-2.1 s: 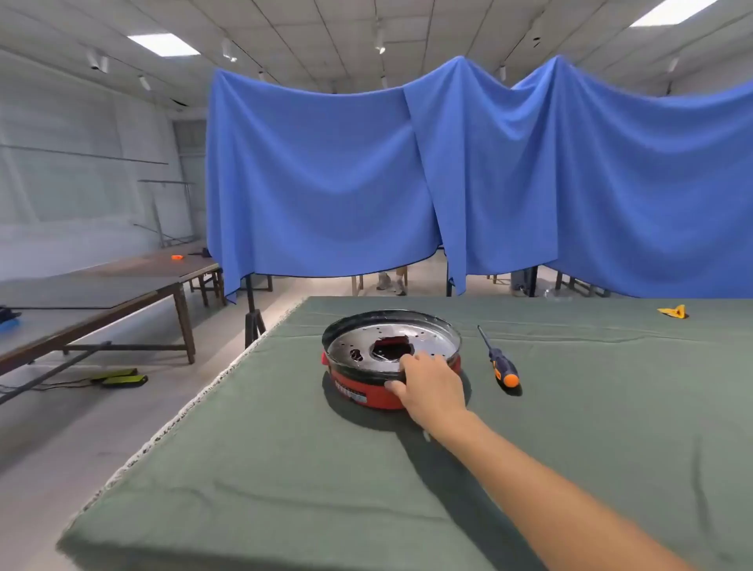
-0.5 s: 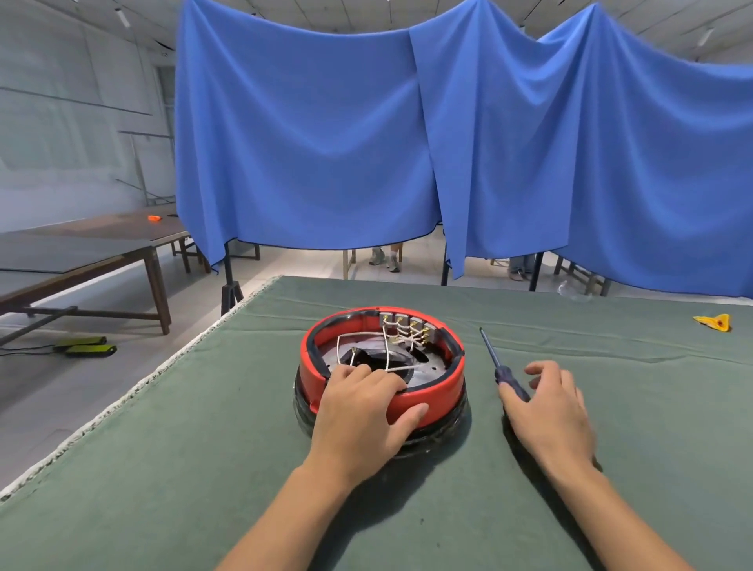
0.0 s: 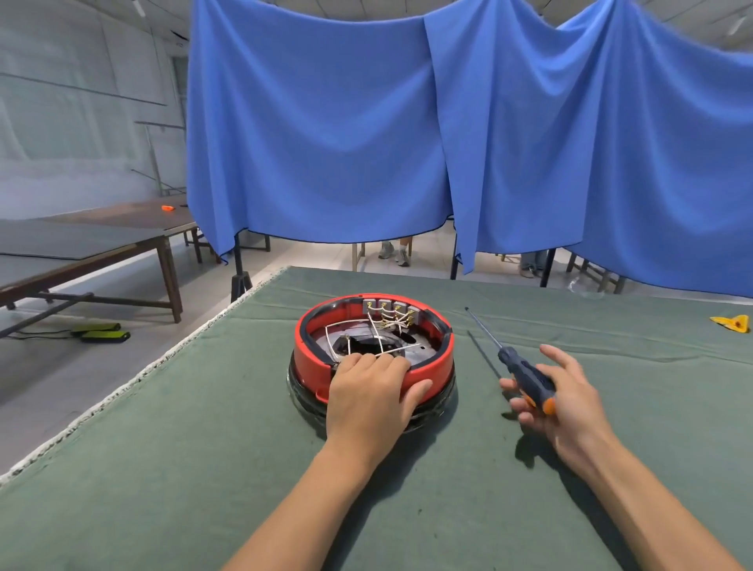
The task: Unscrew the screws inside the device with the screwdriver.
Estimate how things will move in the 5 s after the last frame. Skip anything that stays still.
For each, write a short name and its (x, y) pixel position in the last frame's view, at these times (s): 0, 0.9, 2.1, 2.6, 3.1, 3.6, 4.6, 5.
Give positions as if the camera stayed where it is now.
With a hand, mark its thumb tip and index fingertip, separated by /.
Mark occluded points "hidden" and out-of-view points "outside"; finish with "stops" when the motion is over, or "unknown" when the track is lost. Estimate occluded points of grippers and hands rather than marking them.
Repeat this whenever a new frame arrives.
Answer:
round red and black cooker base: (373, 359) (383, 390) (405, 440) (418, 439) (420, 434) (420, 427) stops
black and orange screwdriver: (518, 366) (553, 363) (548, 232) (527, 242) (516, 238) (487, 195) (505, 203) (475, 182)
left hand: (425, 379)/(402, 383) (416, 317)/(404, 328) (416, 341)/(419, 328) (410, 345)/(410, 329) (394, 348)/(409, 324) (403, 341)/(412, 320) (405, 349)/(408, 335) (407, 349)/(410, 326)
right hand: (533, 370)/(524, 352) (535, 347)/(535, 342) (520, 225)/(533, 254) (496, 238)/(509, 262) (487, 234)/(497, 258) (445, 201)/(465, 216) (459, 208)/(478, 220) (438, 195)/(455, 205)

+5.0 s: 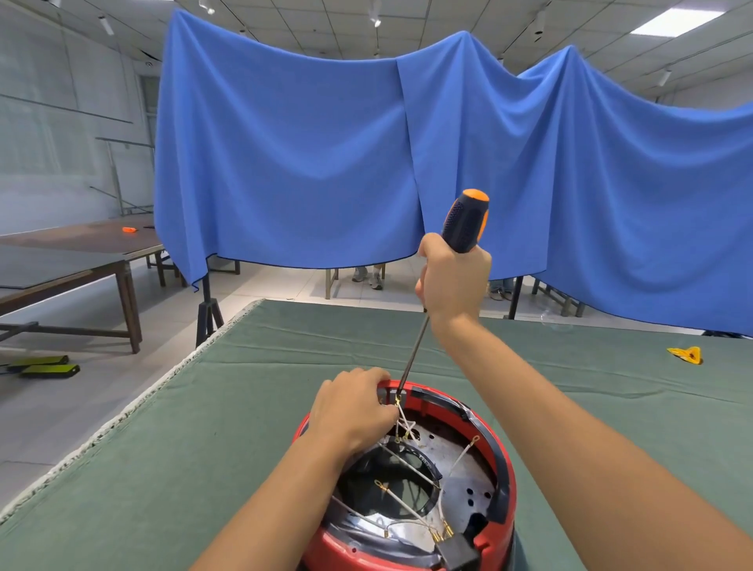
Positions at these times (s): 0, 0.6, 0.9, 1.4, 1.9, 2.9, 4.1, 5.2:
black and orange screwdriver: (459, 239) (471, 237) (489, 246) (439, 223) (440, 235) (516, 256) (491, 246) (479, 254)
left hand: (392, 400)/(393, 373) (391, 398)/(392, 368) (389, 399)/(391, 371) (388, 400)/(393, 374) (389, 397)/(395, 371) (383, 398)/(393, 370) (385, 375)/(387, 364) (381, 377)/(386, 367)
right hand: (423, 250)/(441, 261) (441, 253)/(447, 253) (445, 256)/(466, 265) (408, 243)/(422, 245) (414, 256)/(421, 251) (470, 261)/(496, 277) (456, 261)/(468, 261) (438, 262)/(457, 276)

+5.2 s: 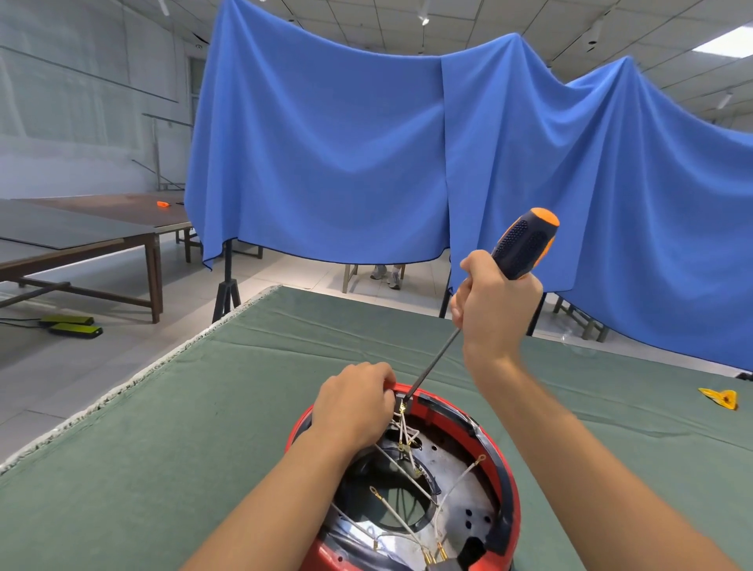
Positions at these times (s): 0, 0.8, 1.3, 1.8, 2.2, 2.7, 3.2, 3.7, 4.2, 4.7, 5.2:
black and orange screwdriver: (509, 263) (493, 285) (485, 266) (518, 267) (510, 266) (482, 250) (483, 246) (500, 238) (494, 255) (489, 245) (474, 286)
left hand: (390, 380)/(395, 370) (387, 383)/(396, 371) (380, 379)/(392, 367) (365, 393)/(367, 380) (383, 390)/(391, 384) (383, 375)/(387, 381) (385, 374)/(390, 380) (381, 376)/(388, 377) (378, 379)/(382, 382) (383, 376)/(386, 379) (381, 378)/(378, 386)
right hand: (463, 267)/(482, 284) (474, 288)/(475, 294) (462, 269)/(463, 279) (484, 260)/(490, 284) (477, 255)/(484, 283) (448, 250)/(465, 272) (463, 252)/(463, 262) (464, 243)/(481, 260) (459, 254)/(470, 272) (462, 245)/(473, 266) (451, 289)/(453, 300)

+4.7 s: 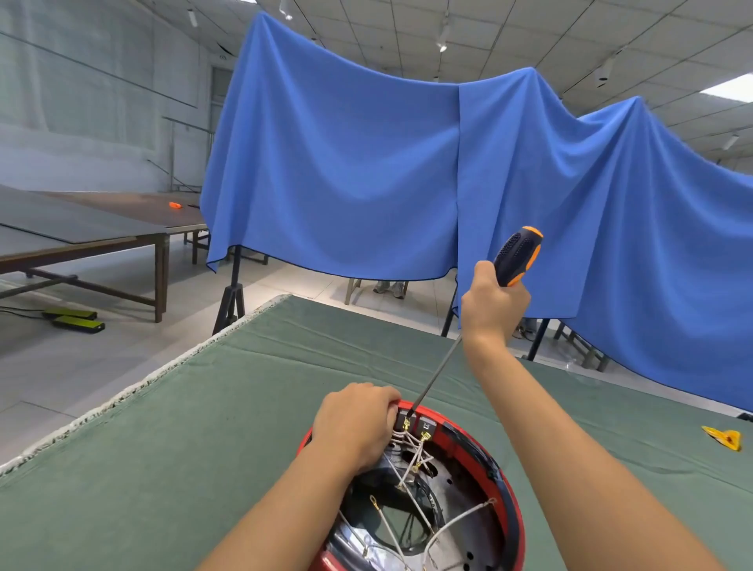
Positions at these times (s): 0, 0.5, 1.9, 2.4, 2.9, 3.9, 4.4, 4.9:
round red and black cooker base: (411, 498) (411, 505) (410, 512) (410, 517) (408, 515) stops
black and orange screwdriver: (506, 272) (487, 310) (530, 286) (549, 293) (543, 293) (544, 316) (529, 333) (566, 292)
left hand: (394, 393)/(396, 395) (391, 395)/(388, 402) (396, 393)/(400, 394) (394, 394)/(399, 393) (395, 395)/(401, 392) (386, 392)/(402, 388) (379, 390)/(389, 379) (373, 401)/(383, 403)
right hand: (479, 270)/(490, 292) (464, 311)/(466, 322) (498, 283)/(502, 296) (512, 290)/(516, 304) (507, 290)/(510, 301) (511, 311)/(513, 319) (494, 332)/(500, 341) (525, 286)/(532, 301)

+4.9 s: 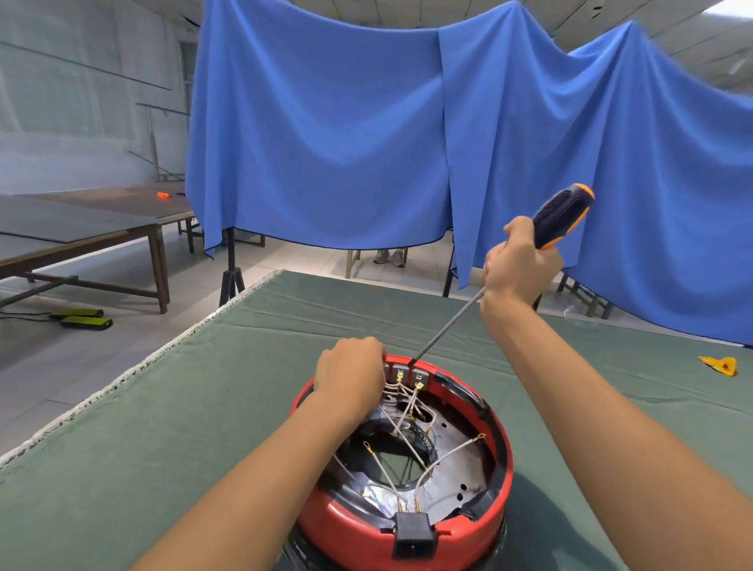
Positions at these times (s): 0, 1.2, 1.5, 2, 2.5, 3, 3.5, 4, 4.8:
round red and black cooker base: (402, 463) (402, 455) (402, 454) (401, 456) (399, 457) (395, 456) (395, 456) (398, 449) (400, 442)
black and orange screwdriver: (546, 231) (519, 228) (516, 227) (518, 230) (542, 259) (551, 271) (520, 232) (524, 260) (550, 242)
left hand: (366, 359)/(376, 361) (411, 372)/(402, 341) (414, 375)/(403, 339) (414, 372)/(402, 339) (429, 388)/(401, 344) (427, 391)/(402, 343) (427, 387)/(401, 344) (426, 388)/(402, 347) (402, 363)/(391, 339)
right hand: (506, 229)/(512, 244) (481, 228)/(493, 245) (478, 228)/(489, 246) (486, 233)/(495, 249) (511, 260)/(511, 266) (517, 269)/(517, 277) (486, 233)/(497, 250) (496, 261)/(494, 266) (510, 240)/(515, 254)

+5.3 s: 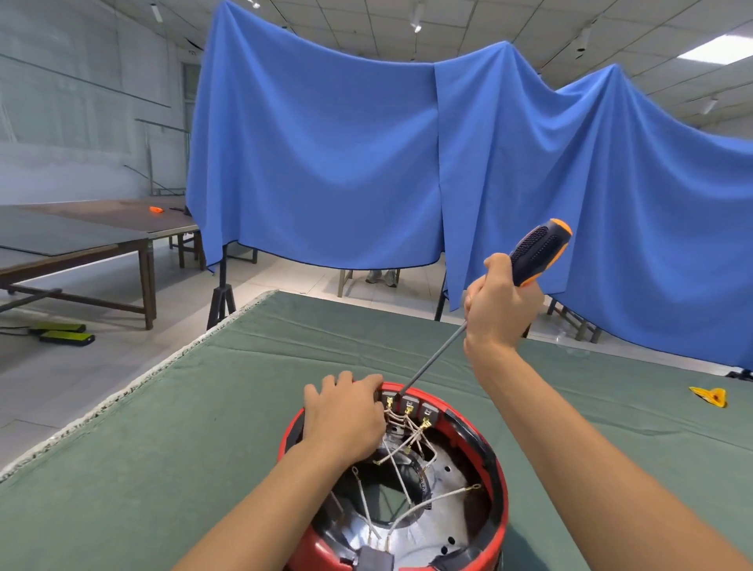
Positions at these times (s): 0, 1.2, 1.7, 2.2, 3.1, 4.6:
black and orange screwdriver: (524, 267) (493, 273) (484, 276) (489, 276) (508, 266) (499, 254)
left hand: (377, 392)/(380, 366) (383, 383)/(395, 368) (382, 381)/(394, 367) (380, 382)/(395, 371) (373, 376)/(377, 377) (376, 373)/(381, 373)
right hand: (485, 264)/(496, 284) (455, 267)/(467, 288) (446, 268)/(463, 289) (449, 270)/(457, 292) (478, 269)/(482, 280) (466, 257)/(481, 275)

